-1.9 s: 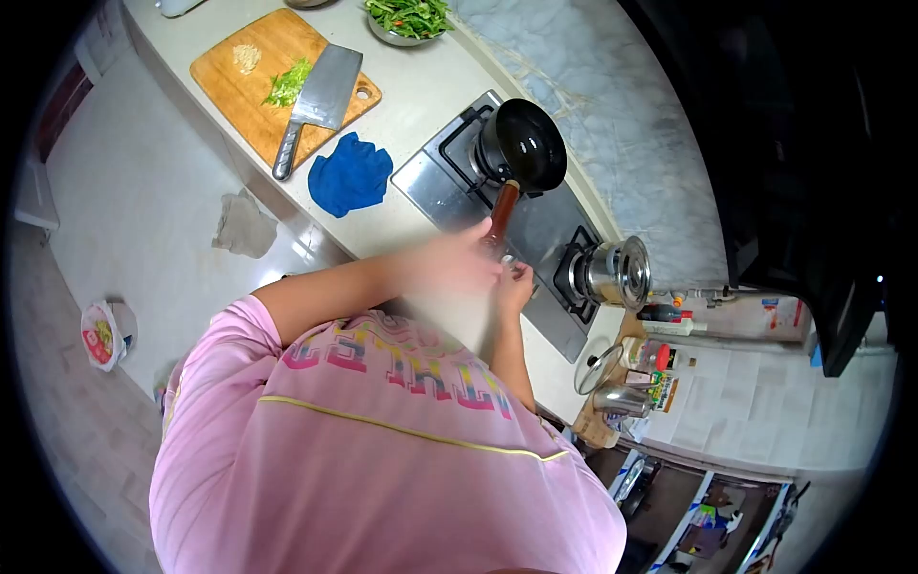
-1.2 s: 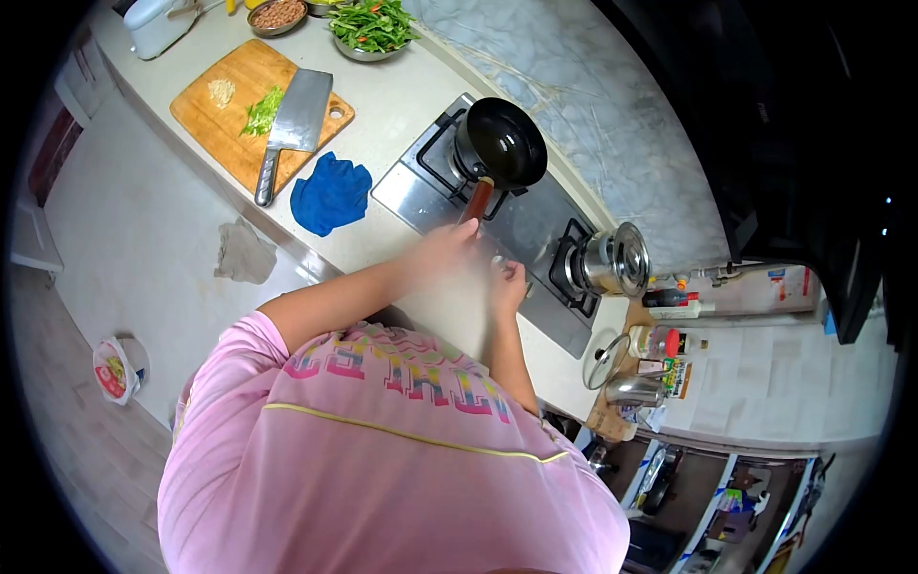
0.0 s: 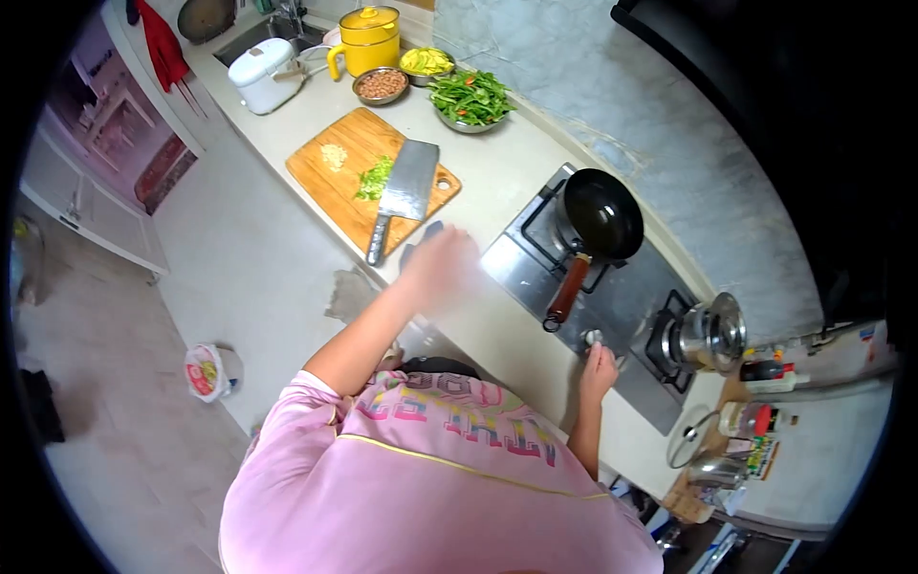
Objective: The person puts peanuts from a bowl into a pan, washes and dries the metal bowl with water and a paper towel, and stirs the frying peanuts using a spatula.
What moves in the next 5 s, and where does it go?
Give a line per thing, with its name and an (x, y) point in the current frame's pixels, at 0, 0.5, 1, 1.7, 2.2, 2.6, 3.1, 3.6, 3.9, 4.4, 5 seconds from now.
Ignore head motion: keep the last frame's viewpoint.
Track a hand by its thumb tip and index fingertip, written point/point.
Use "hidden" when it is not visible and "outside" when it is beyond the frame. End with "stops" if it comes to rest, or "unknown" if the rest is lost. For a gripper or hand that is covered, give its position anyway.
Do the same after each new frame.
small metal bowl: (380, 86) (380, 86) (379, 84) (446, 184) (479, 240) (486, 228) (503, 228) (488, 218) (486, 221) (486, 240) (463, 256)
peanuts: (380, 85) (380, 85) (380, 86) (437, 182) (479, 233) (478, 220) (501, 226) (489, 216) (486, 219) (475, 233) (474, 256)
left hand: (450, 230)/(467, 238) (358, 98)/(362, 107) (366, 93)/(371, 84) (416, 200)/(438, 191) (444, 247)/(465, 229) (456, 239)/(473, 219) (469, 234)/(485, 216) (454, 231)/(471, 208) (453, 233)/(468, 211) (456, 251)/(477, 230) (437, 257)/(467, 236)
right hand: (598, 345)/(592, 353) (549, 365)/(543, 373) (453, 380)/(447, 387) (435, 207)/(442, 164) (446, 245)/(459, 229) (477, 217)/(479, 206) (512, 193)/(517, 190) (603, 219)/(606, 220) (636, 213)/(630, 202) (481, 252)/(484, 223) (445, 269)/(447, 244)

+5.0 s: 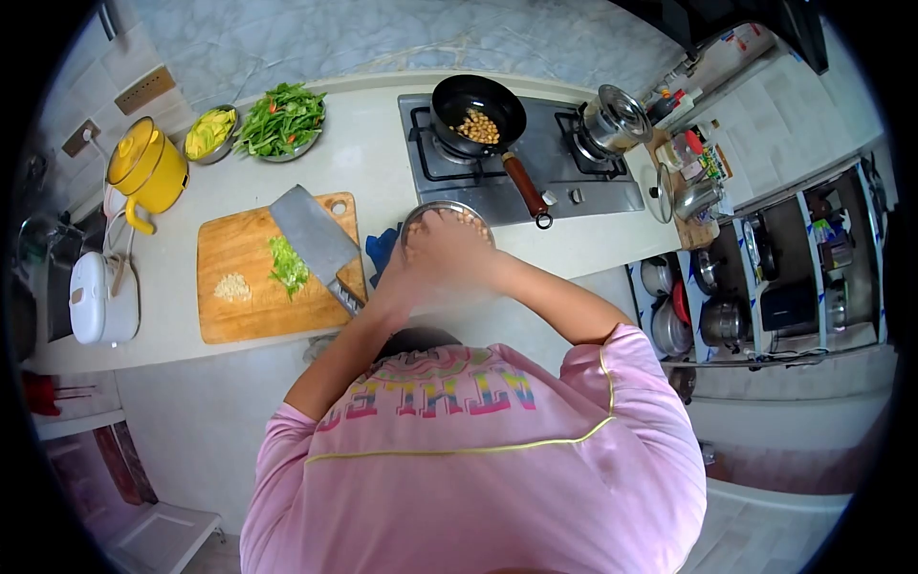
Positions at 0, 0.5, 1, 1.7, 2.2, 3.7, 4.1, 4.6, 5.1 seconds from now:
small metal bowl: (446, 244) (442, 228) (455, 192) (426, 202) (440, 217) (449, 239) (425, 285) (430, 338) (508, 422)
peanuts: (448, 234) (434, 228) (454, 193) (424, 198) (433, 222) (447, 243) (413, 301) (420, 353) (498, 435)
left hand: (432, 265)/(426, 226) (430, 253)/(423, 215) (436, 219)/(429, 186) (410, 228)/(400, 199) (424, 245)/(420, 215) (428, 265)/(421, 234) (405, 302)/(397, 269) (413, 363)/(401, 326) (495, 449)/(481, 420)
right hand: (430, 265)/(412, 248) (430, 224)/(428, 212) (461, 164)/(456, 153) (501, 85)/(503, 84) (467, 245)/(438, 195) (431, 248)/(432, 236) (405, 282)/(408, 272) (411, 338)/(411, 328) (489, 417)/(489, 412)

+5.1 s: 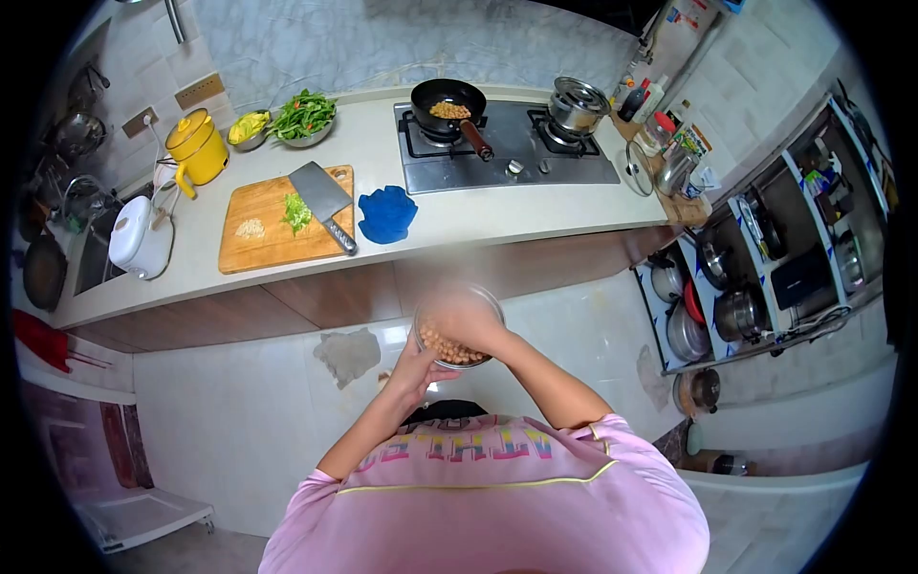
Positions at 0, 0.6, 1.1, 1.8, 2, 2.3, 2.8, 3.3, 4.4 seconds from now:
small metal bowl: (459, 324) (445, 325) (433, 304) (481, 246) (492, 233) (486, 217) (445, 232) (471, 233) (465, 274)
peanuts: (450, 342) (436, 337) (428, 317) (473, 263) (491, 248) (485, 230) (445, 241) (459, 238) (464, 292)
left hand: (444, 350)/(435, 325) (424, 354)/(419, 321) (414, 329)/(407, 296) (469, 267)/(456, 250) (485, 253)/(469, 235) (478, 241)/(457, 221) (445, 256)/(423, 241) (469, 265)/(452, 237) (449, 300)/(432, 271)
right hand: (442, 322)/(441, 314) (427, 327)/(426, 315) (422, 306)/(420, 297) (470, 247)/(467, 239) (491, 224)/(488, 217) (489, 117)/(487, 112) (478, 69)/(476, 74) (485, 262)/(466, 225) (445, 275)/(444, 269)

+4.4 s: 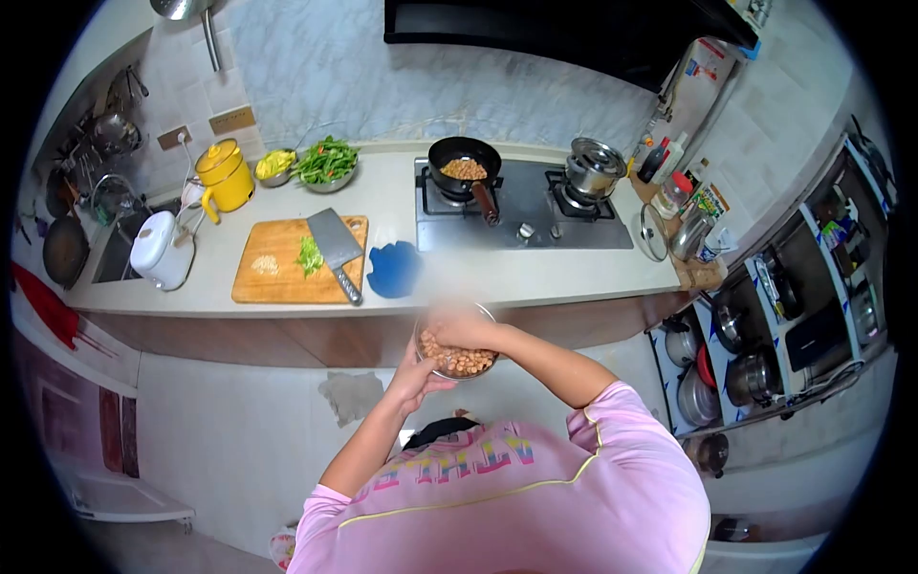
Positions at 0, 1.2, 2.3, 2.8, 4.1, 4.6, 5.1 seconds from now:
small metal bowl: (458, 339) (434, 227) (467, 268) (453, 206) (443, 197) (459, 118) (473, 120)
peanuts: (458, 354) (464, 170) stops
left hand: (438, 362)/(427, 332) (428, 245)/(408, 230) (457, 286)/(449, 265) (440, 219)/(429, 206) (429, 208)/(429, 200) (440, 133)/(440, 100) (448, 136)/(462, 106)
right hand: (438, 338)/(438, 332) (466, 140)/(463, 141) (456, 290)/(445, 279) (440, 194)/(434, 191) (444, 217)/(438, 202) (464, 136)/(451, 128) (467, 145)/(462, 135)

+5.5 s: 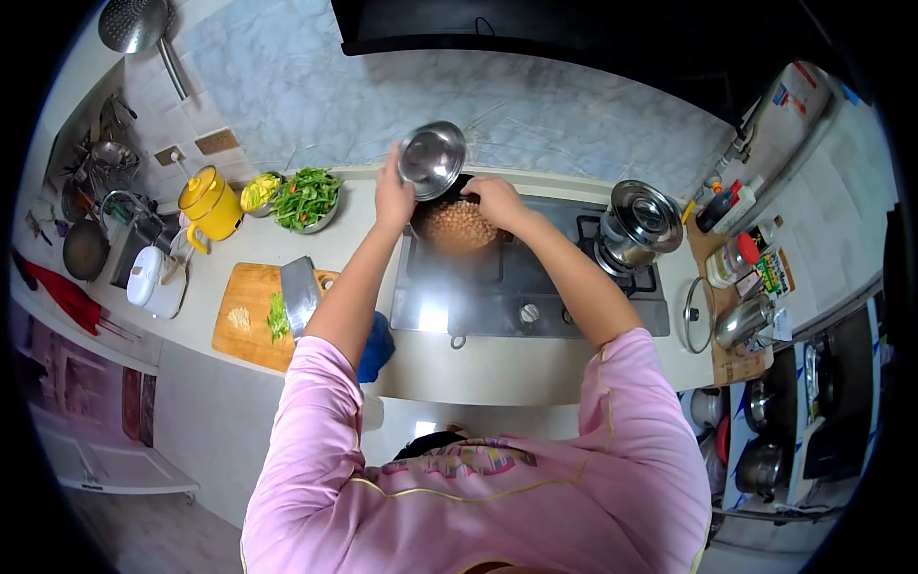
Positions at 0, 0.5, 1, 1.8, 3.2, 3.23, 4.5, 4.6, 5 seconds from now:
small metal bowl: (430, 159) (388, 203) (241, 362) (192, 384) (95, 382) (93, 379) (88, 299) (91, 298) (110, 327)
spatula with metal handle: hidden hidden hidden hidden hidden hidden (78, 254) (82, 282) (108, 395)
left hand: (400, 185)/(393, 142) (377, 234)/(374, 214) (244, 398)/(244, 390) (191, 410)/(190, 395) (96, 394)/(97, 392) (95, 391)/(96, 389) (86, 314)/(87, 305) (88, 313)/(90, 304) (104, 329)/(110, 330)
right hand: (482, 198)/(466, 192) (469, 198)/(461, 186) (402, 390)/(399, 380) (280, 376)/(285, 370) (83, 249)/(86, 243) (84, 242)/(87, 236) (77, 253)/(80, 257) (80, 279)/(84, 284) (106, 391)/(111, 393)

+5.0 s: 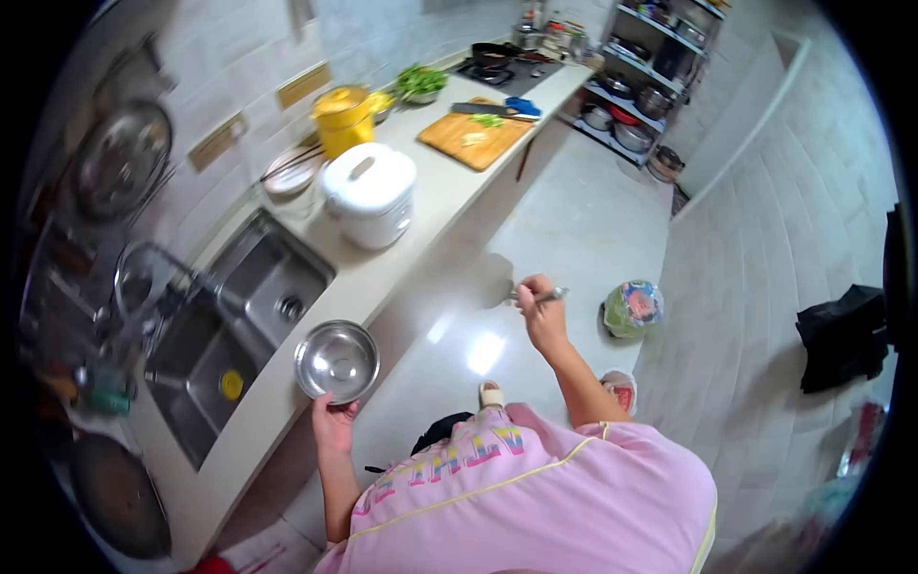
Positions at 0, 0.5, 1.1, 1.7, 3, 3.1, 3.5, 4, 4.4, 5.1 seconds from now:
small metal bowl: (337, 362) (566, 209) (542, 98) (521, 92) (531, 88) stops
spatula with metal handle: (525, 297) (686, 224) (624, 72) (530, 34) (526, 33) (531, 33) (516, 37) (510, 35) (528, 34) (500, 37)
left hand: (328, 390)/(334, 382) (555, 216)/(547, 213) (539, 103)/(528, 103) (533, 99)/(526, 100) (548, 92)/(535, 96) stops
right hand: (521, 291)/(521, 292) (688, 225)/(686, 229) (629, 77)/(630, 78) (537, 35)/(535, 33) (533, 33)/(531, 33) (538, 33)/(537, 33) (520, 37)/(518, 36) (514, 34)/(513, 34) (533, 34)/(532, 34) (505, 35)/(504, 34)

